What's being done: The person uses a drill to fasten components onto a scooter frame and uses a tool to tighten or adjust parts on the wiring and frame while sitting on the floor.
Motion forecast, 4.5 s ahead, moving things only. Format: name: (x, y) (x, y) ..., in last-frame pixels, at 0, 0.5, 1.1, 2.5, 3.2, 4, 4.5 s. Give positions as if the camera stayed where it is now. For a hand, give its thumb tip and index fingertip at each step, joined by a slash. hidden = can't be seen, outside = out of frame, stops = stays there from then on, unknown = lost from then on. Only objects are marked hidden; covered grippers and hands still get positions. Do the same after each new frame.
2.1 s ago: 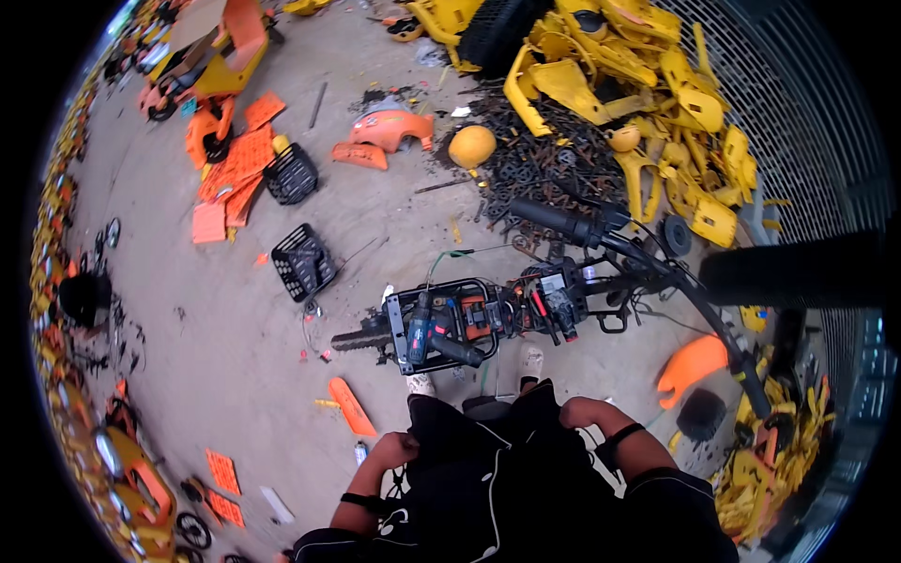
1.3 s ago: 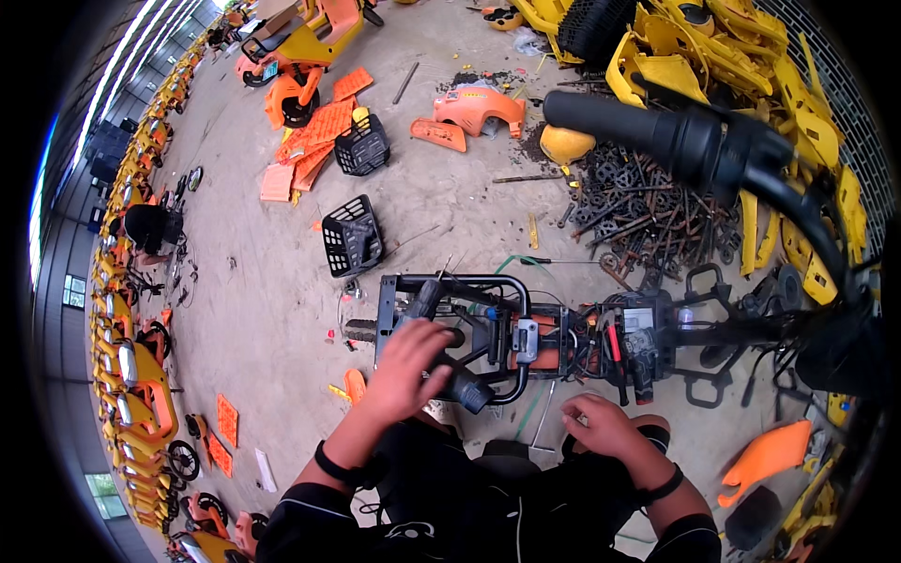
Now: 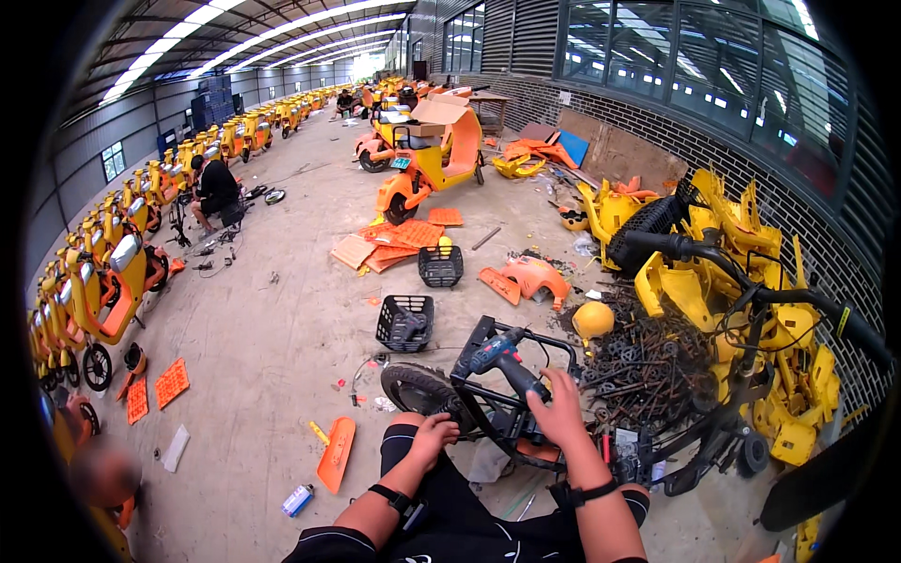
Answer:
blue and black cordless drill: (503, 359) (495, 358) (545, 422) (569, 459) (561, 459) (559, 461) (547, 463)
left hand: (448, 424)/(450, 416) (419, 428)/(422, 420) (424, 427)/(428, 421) (433, 433)/(438, 426) (433, 435)/(440, 426) (439, 434)/(446, 427) (438, 431)/(447, 425)
right hand: (532, 395)/(545, 373) (504, 386)/(521, 366) (530, 452)/(534, 428) (545, 465)/(548, 460) (538, 465)/(545, 453) (536, 469)/(540, 466) (528, 467)/(537, 460)

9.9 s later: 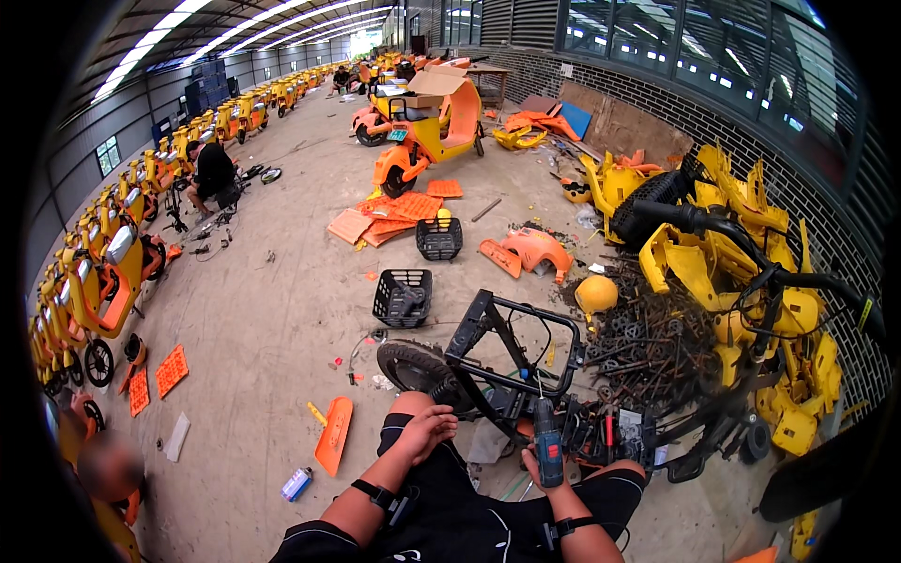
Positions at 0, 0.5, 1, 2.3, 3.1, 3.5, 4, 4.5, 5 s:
blue and black cordless drill: (548, 446) (548, 447) (548, 447) (548, 448) (555, 445) (557, 443) (569, 436) (593, 371) (697, 291)
left hand: (442, 415)/(450, 409) (443, 415)/(451, 408) (443, 415)/(451, 408) (443, 417)/(451, 410) (428, 422)/(437, 415) (423, 435)/(432, 428) (429, 436)/(441, 428) (430, 437)/(441, 429) (535, 522)/(559, 480)
right hand: (523, 453)/(531, 441) (523, 453)/(531, 441) (523, 453)/(531, 441) (524, 454)/(533, 441) (529, 455)/(537, 439) (530, 454)/(538, 440) (546, 447)/(547, 440) (569, 381)/(571, 370) (673, 279)/(663, 276)

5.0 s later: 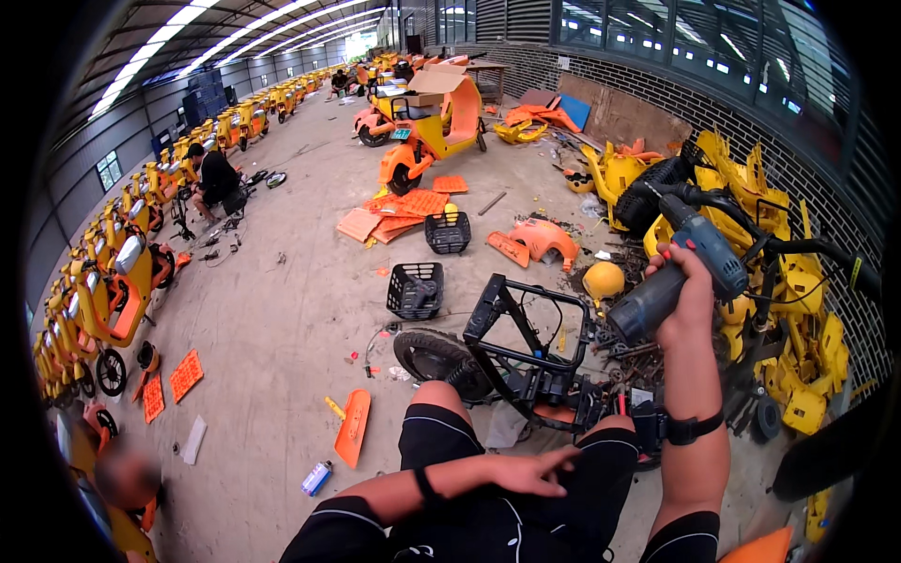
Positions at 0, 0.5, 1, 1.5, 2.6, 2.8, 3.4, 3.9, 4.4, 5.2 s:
blue and black cordless drill: (695, 258) (739, 259) (611, 334) (583, 360) (592, 413) (612, 411) (637, 406) (635, 400) (633, 408) (670, 410)
left hand: (557, 493)/(578, 453) (639, 553)/(645, 545) (624, 533)/(647, 500) (655, 535)/(672, 517) (482, 424)/(484, 420) (487, 425)/(488, 419) (495, 425)/(497, 417) (487, 490)/(488, 483) (482, 497)/(483, 491) (496, 465)/(494, 456)
right hand: (673, 248)/(664, 246) (709, 261)/(690, 248) (594, 334)/(579, 325) (575, 358)/(567, 348) (580, 432)/(571, 417) (595, 433)/(588, 416) (614, 420)/(611, 407) (623, 450)/(610, 440) (627, 458)/(613, 451) (663, 440)/(674, 430)

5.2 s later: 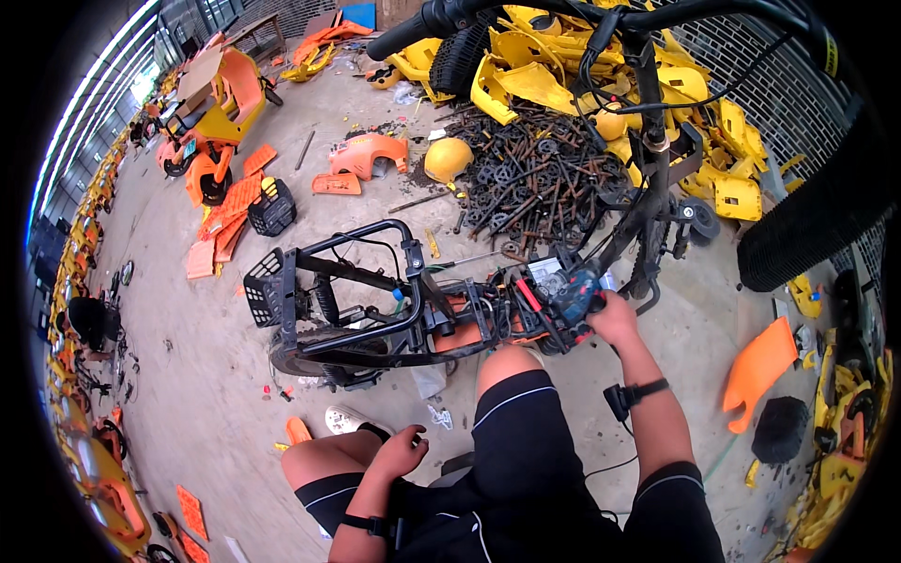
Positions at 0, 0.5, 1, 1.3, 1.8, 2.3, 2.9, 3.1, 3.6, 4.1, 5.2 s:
blue and black cordless drill: (577, 298) (554, 291) (561, 302) stops
claw hammer with red and black handle: (532, 300) (532, 300) (532, 300) (532, 300) (519, 241) (489, 284) (465, 298) (461, 297) (459, 278) (467, 268) (439, 254)
left hand: (426, 442)/(421, 429) (424, 452)/(419, 442) (414, 442)/(408, 432) (409, 444)/(405, 432) (412, 416)/(410, 403) (422, 419)/(420, 403) (431, 425)/(431, 408) (425, 425)/(424, 408) (426, 426)/(425, 410) (432, 424)/(429, 407) (427, 416)/(425, 398)
right hand: (593, 317)/(601, 297) (574, 303)/(573, 281) (550, 358)/(556, 338) (541, 350)/(556, 336) (523, 297)/(524, 293) (476, 332)/(476, 317) (446, 334)/(452, 326) (442, 333)/(450, 327) (452, 323)/(464, 321) (465, 301)/(472, 305) (456, 298)/(468, 299)

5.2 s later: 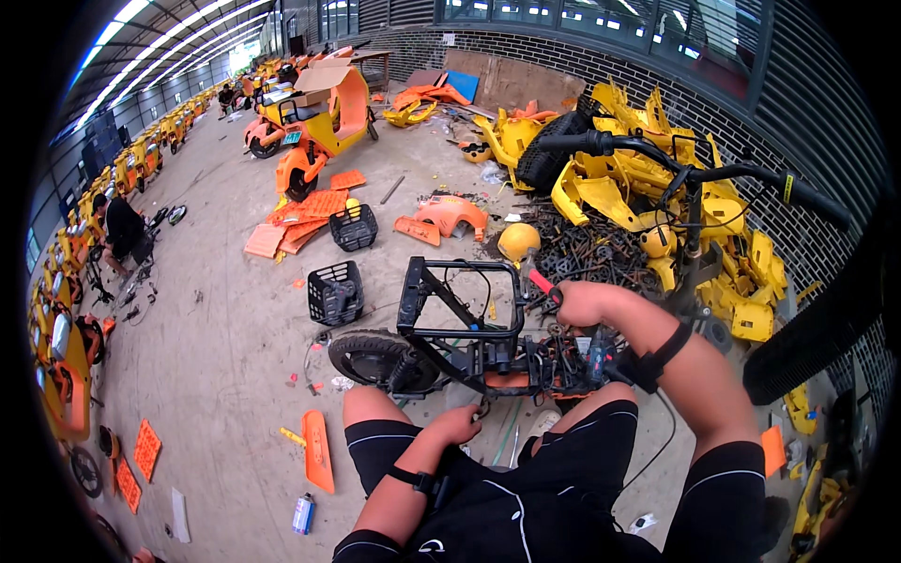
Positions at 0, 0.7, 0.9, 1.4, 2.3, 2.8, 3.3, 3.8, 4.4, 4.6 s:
claw hammer with red and black handle: (549, 289) (540, 287) (539, 290) (534, 281) (538, 280) (536, 276) (539, 280) (530, 318) (559, 289) (557, 265)
left hand: (476, 426)/(476, 413) (494, 379)/(497, 368) (491, 313)/(487, 310) (487, 312)/(475, 329) (487, 320)/(478, 339) stops
right hand: (560, 315)/(564, 320) (565, 322)/(561, 310) (561, 333)/(560, 326) (548, 308)/(541, 296) (587, 274)/(579, 253) (576, 265)/(566, 257) (564, 288)/(563, 279) (537, 380)/(532, 357) (593, 292)/(600, 260) (581, 262)/(581, 238)

